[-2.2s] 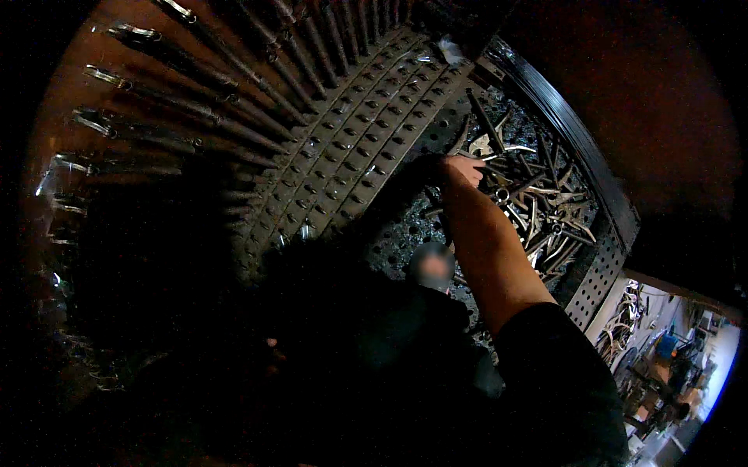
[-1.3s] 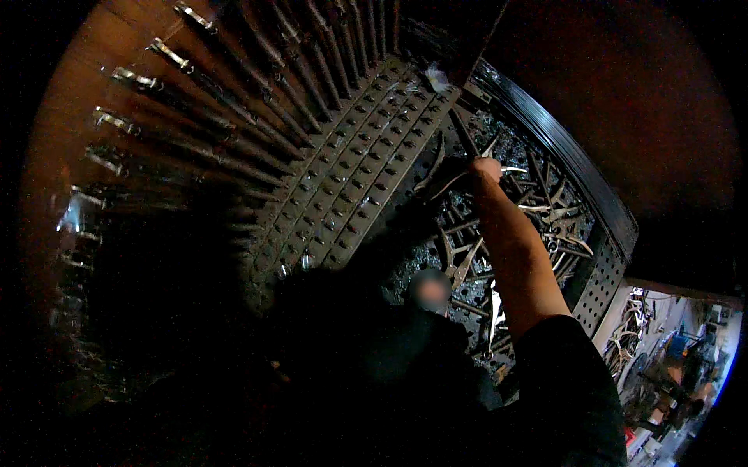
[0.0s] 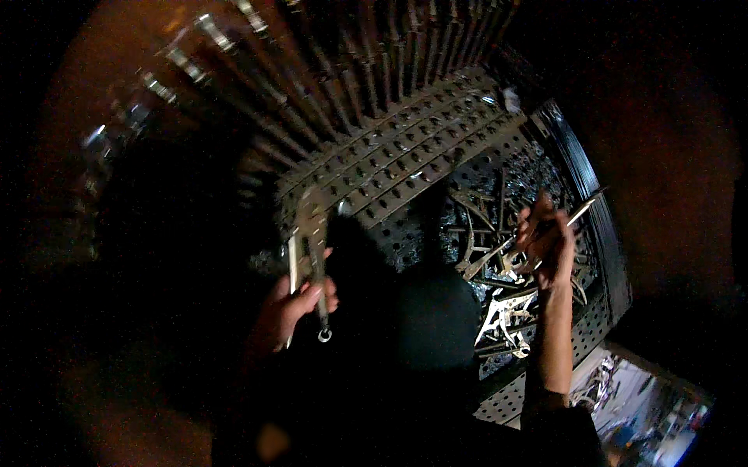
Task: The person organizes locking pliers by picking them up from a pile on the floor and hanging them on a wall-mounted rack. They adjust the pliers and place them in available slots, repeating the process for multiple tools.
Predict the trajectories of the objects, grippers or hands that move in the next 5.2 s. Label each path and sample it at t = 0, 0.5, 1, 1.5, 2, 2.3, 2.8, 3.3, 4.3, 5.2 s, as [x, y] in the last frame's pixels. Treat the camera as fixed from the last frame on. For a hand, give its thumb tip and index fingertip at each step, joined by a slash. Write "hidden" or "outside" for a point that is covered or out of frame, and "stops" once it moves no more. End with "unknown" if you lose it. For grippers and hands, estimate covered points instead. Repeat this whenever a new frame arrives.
steel locking pliers with ring: [310, 257] [330, 243] [327, 243] [327, 243] [318, 235] [310, 253] [263, 162] [322, 174] [305, 181] [305, 172]
dark wide-open locking pliers: [542, 233] [475, 211] [444, 209] [422, 241] [528, 277] [537, 257] hidden hidden hidden hidden
left hand: [319, 281]/[324, 256] [327, 295]/[353, 250] [338, 292]/[345, 263] [336, 300]/[344, 272] [287, 259]/[338, 229] [315, 283]/[307, 231] [265, 233]/[242, 171] [183, 127]/[145, 111] [176, 95]/[164, 75] [182, 80]/[190, 68]
right hand: [554, 220]/[544, 197] [461, 253]/[431, 183] [459, 250]/[426, 200] [447, 245]/[406, 180] [512, 278]/[534, 277] [533, 259]/[546, 251] [300, 259]/[287, 175] [326, 251]/[319, 182] [326, 256]/[313, 189] [318, 244]/[305, 184]

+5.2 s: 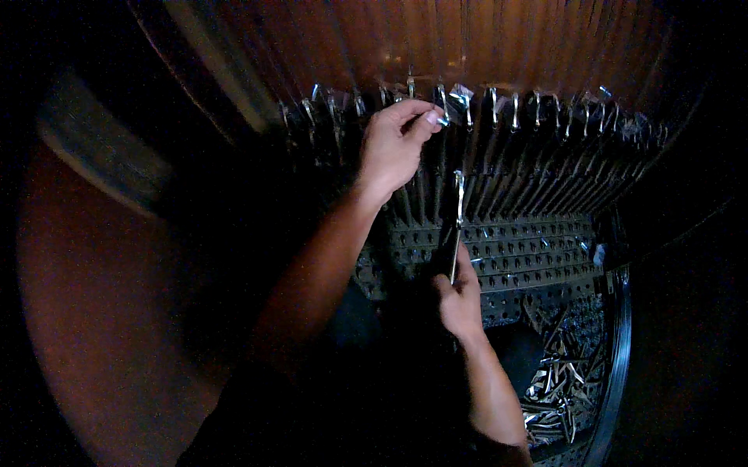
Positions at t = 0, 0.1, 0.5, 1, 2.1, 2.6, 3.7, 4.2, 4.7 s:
steel locking pliers with ring: [456, 228] [454, 223] [432, 207] [435, 202] [433, 208] [430, 209] [413, 216] [384, 198] [392, 193]
left hand: [434, 116]/[438, 111] [431, 117]/[434, 109] [426, 129]/[430, 122] [429, 138]/[431, 130] [430, 146]/[432, 137] [442, 234]/[429, 202] [431, 240]/[428, 218] [406, 213]/[395, 198] [396, 193]/[392, 181]
right hand: [436, 279]/[450, 235] [434, 274]/[448, 229] [420, 252]/[432, 210] [419, 250]/[431, 208] [415, 243]/[428, 206] [410, 238]/[423, 214] [403, 253]/[410, 230] [375, 240]/[385, 221] [408, 231]/[426, 203]

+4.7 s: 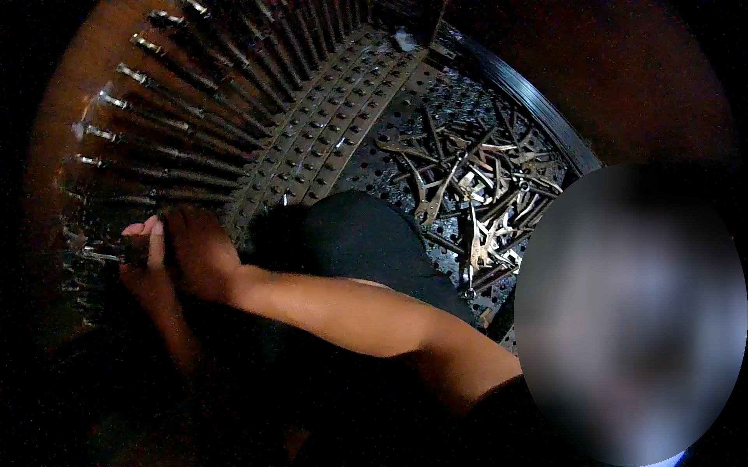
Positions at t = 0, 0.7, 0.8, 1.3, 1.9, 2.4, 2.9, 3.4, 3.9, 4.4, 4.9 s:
steel locking pliers with ring: [126, 252] [99, 224] [95, 220] [77, 196] stops
shiny curved-jaw locking pliers: [511, 263] [511, 263] [511, 263] [511, 263] [511, 263] [511, 263] [515, 269] [532, 263] [613, 194] [486, 168] [262, 271]
left hand: [155, 226]/[149, 220] [155, 227]/[145, 225] [167, 209]/[155, 209] [230, 216]/[208, 180] [375, 352]/[378, 290] [473, 452]/[506, 379] [242, 364]/[229, 328] [235, 339]/[233, 314] [246, 340]/[240, 307] [293, 394]/[259, 307] [278, 423]/[273, 358]
right hand: [168, 251]/[157, 217] [454, 271]/[454, 272] [460, 265]/[458, 265] [347, 287]/[343, 284] [269, 335]/[263, 324] [248, 319]/[239, 304] [509, 268]/[502, 271] [549, 265]/[542, 271] [648, 221]/[637, 215] [555, 228]/[532, 194] [241, 370]/[227, 312]

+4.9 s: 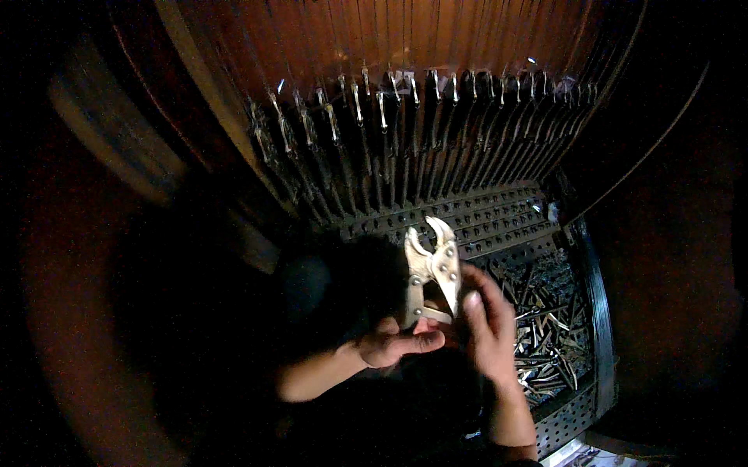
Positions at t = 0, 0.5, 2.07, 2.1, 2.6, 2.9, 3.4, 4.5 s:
shiny curved-jaw locking pliers: [432, 278] [419, 246] [435, 189] [435, 188] [438, 209] [441, 216] [396, 270] [368, 275]
left hand: [443, 342]/[459, 311] [422, 281]/[450, 283] [416, 231]/[427, 257] [415, 229]/[428, 257] [398, 259]/[420, 260] [391, 246]/[398, 280] [382, 311]/[385, 307] [388, 337]/[398, 315]
right hand: [468, 298]/[467, 275] [447, 328]/[482, 278] [428, 308]/[434, 312] [428, 307]/[430, 312] [416, 312]/[430, 318] [405, 328]/[419, 328] [401, 345]/[412, 350] [420, 356]/[410, 374]

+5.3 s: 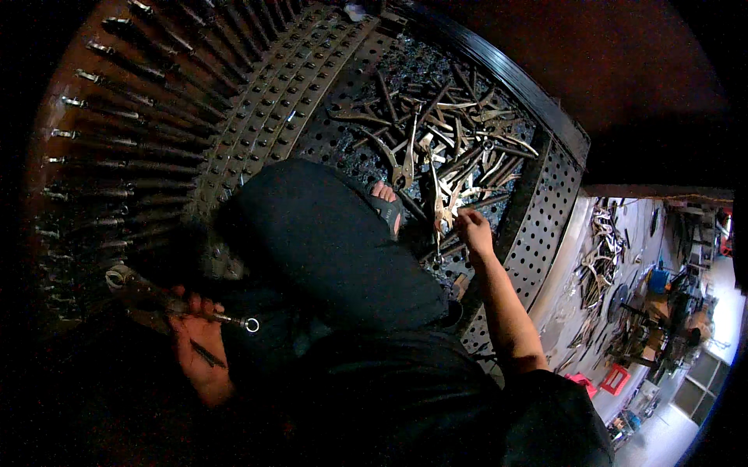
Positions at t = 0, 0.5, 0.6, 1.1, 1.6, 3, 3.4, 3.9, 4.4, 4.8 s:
dark wide-open locking pliers: [460, 198] [455, 198] [453, 197] [389, 182] [255, 214] [337, 165] [323, 201] [321, 190] stops
shiny curved-jaw locking pliers: [158, 306] [160, 282] [163, 283] [157, 246] [162, 281] [153, 307] [156, 297] [170, 293] [169, 288] [166, 286]
left hand: [171, 321]/[179, 288] [173, 297]/[182, 277] [170, 296]/[182, 270] [173, 284]/[183, 240] [179, 332]/[193, 265] [175, 333]/[179, 313] [174, 338]/[179, 320] [175, 334]/[179, 314] [174, 328]/[180, 308] [177, 327]/[184, 306]
right hand: [457, 210]/[454, 212] [448, 198]/[463, 185] [449, 204]/[467, 190] [385, 221]/[351, 164] [271, 252]/[218, 212] [325, 163]/[325, 161] [325, 215]/[330, 215] [399, 161]/[416, 148] [402, 161]/[413, 156] [396, 155]/[398, 156]

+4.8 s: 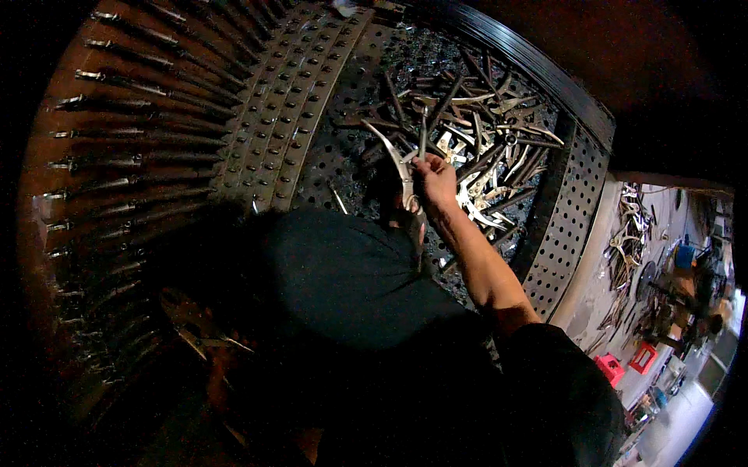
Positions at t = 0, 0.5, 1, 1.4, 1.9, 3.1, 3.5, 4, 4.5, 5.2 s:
shiny curved-jaw locking pliers: [194, 327] [191, 333] [185, 341] [195, 340] [202, 328] [199, 330] [193, 333] [202, 350] [165, 295] [141, 226]
dull steel locking pliers with ring: [411, 175] [349, 156] [326, 205] [334, 223] [347, 217] [347, 217] [347, 217] hidden hidden hidden
bright silver locking pliers: [471, 208] [471, 208] [471, 208] [471, 208] [471, 208] [433, 226] [360, 151] [344, 184] hidden hidden
left hand: [210, 364]/[214, 342] [208, 359]/[212, 336] [201, 356]/[207, 333] [198, 349]/[204, 327] [203, 354]/[203, 322] [209, 354]/[210, 320] [203, 348]/[207, 320] [212, 365]/[212, 337] [182, 305]/[174, 269] [45, 297]/[37, 281]
right hand: [414, 160]/[416, 159] [351, 147]/[353, 134] [323, 213]/[332, 207] [349, 237]/[346, 232] [479, 244]/[481, 236] [443, 255]/[445, 247] [367, 183]/[376, 182] [333, 196]/[343, 198] [230, 278]/[200, 216] [183, 272]/[150, 238]

